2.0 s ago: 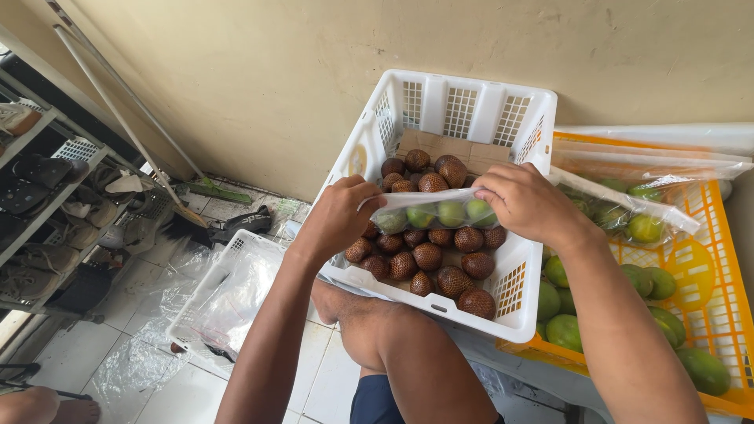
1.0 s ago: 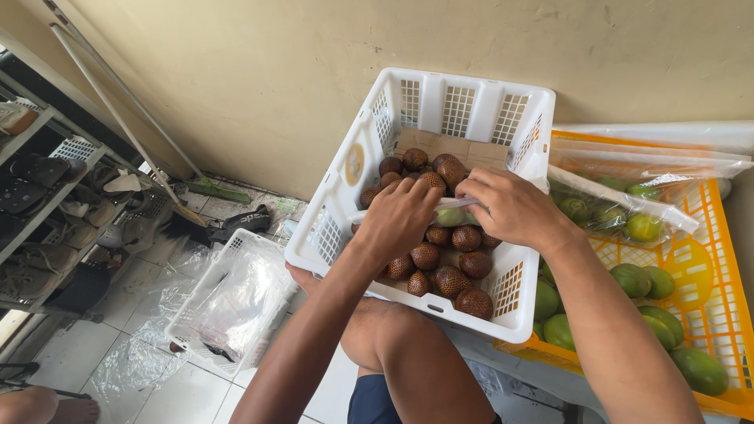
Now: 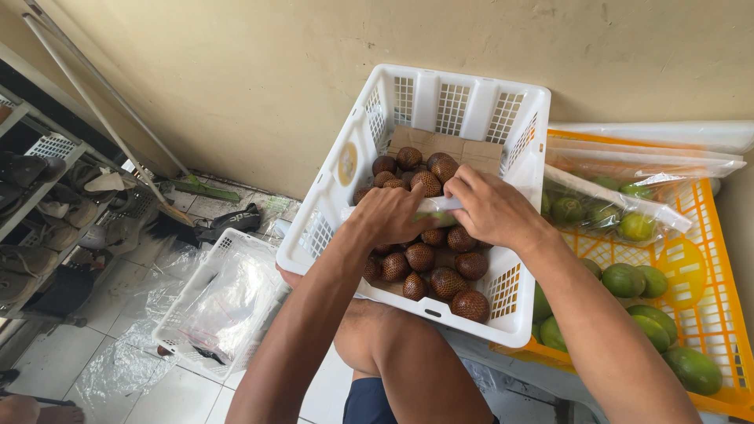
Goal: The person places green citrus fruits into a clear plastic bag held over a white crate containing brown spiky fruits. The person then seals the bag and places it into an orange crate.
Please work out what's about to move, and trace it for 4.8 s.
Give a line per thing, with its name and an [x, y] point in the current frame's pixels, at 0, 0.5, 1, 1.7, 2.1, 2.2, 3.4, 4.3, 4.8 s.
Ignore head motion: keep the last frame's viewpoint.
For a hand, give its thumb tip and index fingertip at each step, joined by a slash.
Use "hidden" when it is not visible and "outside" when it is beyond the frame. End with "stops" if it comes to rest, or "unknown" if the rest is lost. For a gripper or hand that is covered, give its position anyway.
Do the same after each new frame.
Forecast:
clear zip bag of green citrus: [438, 213] [438, 216] [434, 235] [430, 249] [479, 196] [511, 187] [599, 222] [589, 220] [590, 223]
left hand: [439, 216]/[414, 204] [428, 204]/[418, 202] [439, 206]/[418, 225] [429, 186]/[419, 193] [365, 160]/[358, 177] [371, 164]/[364, 178] [391, 177]/[385, 196] [400, 187]/[387, 206] [403, 193]/[390, 212]
right hand: [452, 209]/[449, 194] [456, 204]/[455, 205] [450, 214]/[450, 216] [430, 229]/[455, 234] [518, 177]/[516, 172] [557, 165]/[551, 157] [607, 200]/[608, 205] [558, 246]/[580, 184] [558, 250]/[579, 189]

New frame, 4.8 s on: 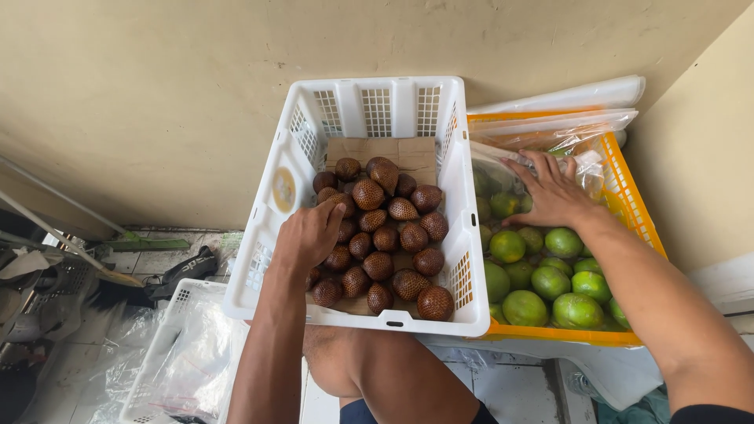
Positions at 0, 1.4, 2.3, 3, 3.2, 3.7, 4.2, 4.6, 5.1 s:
left hand: [340, 206]/[333, 227] [347, 209]/[339, 235] [348, 212]/[339, 240] [349, 216]/[335, 241] [348, 217]/[335, 241] [349, 217]/[335, 242] [349, 220]/[336, 244] stops
right hand: [503, 224]/[507, 163] [530, 133]/[525, 136] [487, 155]/[486, 151] [477, 164]/[469, 151] [472, 172]/[466, 164] [581, 146]/[576, 135] [533, 160]/[548, 149] [542, 139]/[555, 136] [516, 211]/[511, 151]

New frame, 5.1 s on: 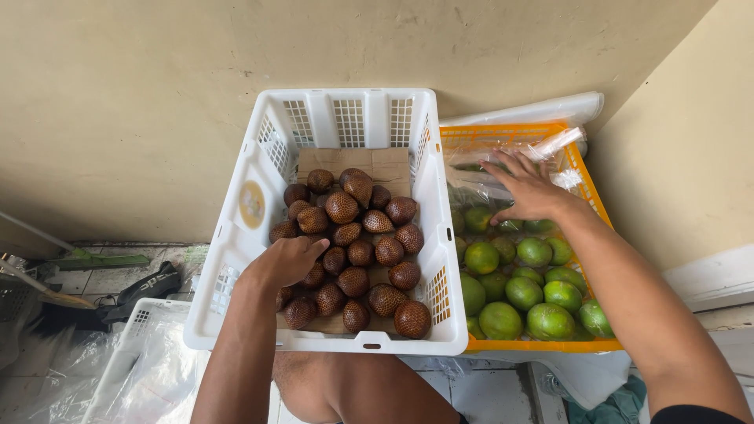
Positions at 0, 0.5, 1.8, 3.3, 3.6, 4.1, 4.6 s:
clear zip bag of green citrus: [509, 159] [497, 159] [496, 182] stops
empty clear zip bag: hidden hidden [518, 115] [334, 137] [325, 146] [307, 149] [317, 157]
left hand: [322, 238]/[306, 267] [324, 237]/[306, 267] [326, 238]/[309, 263] [294, 191]/[289, 193] [280, 185]/[273, 185] [272, 174]/[275, 174] [267, 181]/[269, 181]
right hand: [488, 224]/[482, 164] [524, 145]/[527, 123] [532, 109]/[525, 104] [392, 65]/[382, 72] [354, 83]/[347, 87] [362, 85]/[352, 86] [384, 122]/[376, 123]

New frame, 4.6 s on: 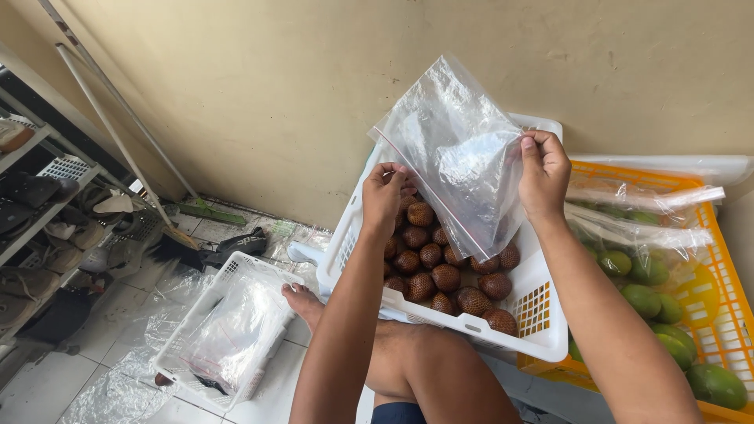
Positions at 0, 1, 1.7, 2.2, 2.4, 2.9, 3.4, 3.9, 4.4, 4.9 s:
empty clear zip bag: [454, 157] [463, 177] [460, 188] [459, 188] [459, 184] [459, 183] [459, 186] [457, 187] [457, 186] [469, 182]
left hand: [404, 169]/[404, 169] [422, 186]/[415, 178] [432, 225]/[454, 168] [429, 221]/[450, 164] [428, 216]/[450, 164] [427, 217]/[446, 167] [428, 219]/[450, 169] [425, 220]/[447, 171] [425, 224]/[450, 175] [446, 196]/[449, 181]
right hand: [526, 138]/[518, 137] [448, 223]/[452, 203] [439, 214]/[465, 165] [439, 214]/[458, 165] [442, 211]/[459, 164] [446, 207]/[455, 166] [446, 208]/[459, 167] [444, 213]/[455, 169] [442, 216]/[458, 171] [439, 226]/[455, 175]

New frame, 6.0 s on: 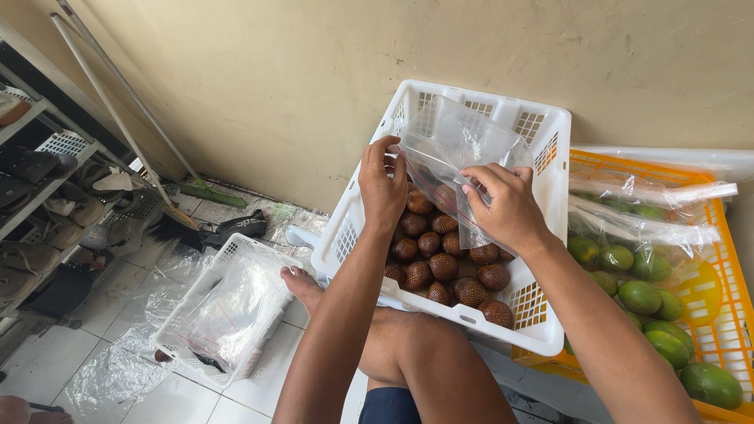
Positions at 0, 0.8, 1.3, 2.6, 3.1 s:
empty clear zip bag: [463, 163] [465, 172] [451, 188] [406, 156] [407, 151]
left hand: [399, 154]/[396, 138] [419, 161]/[423, 158] [402, 160]/[406, 167] [310, 151]/[318, 146] [318, 147]/[324, 142]
right hand: [467, 186]/[459, 174] [486, 169]/[481, 166] [493, 168]/[497, 180] [470, 199]/[480, 201] [471, 204]/[477, 220]

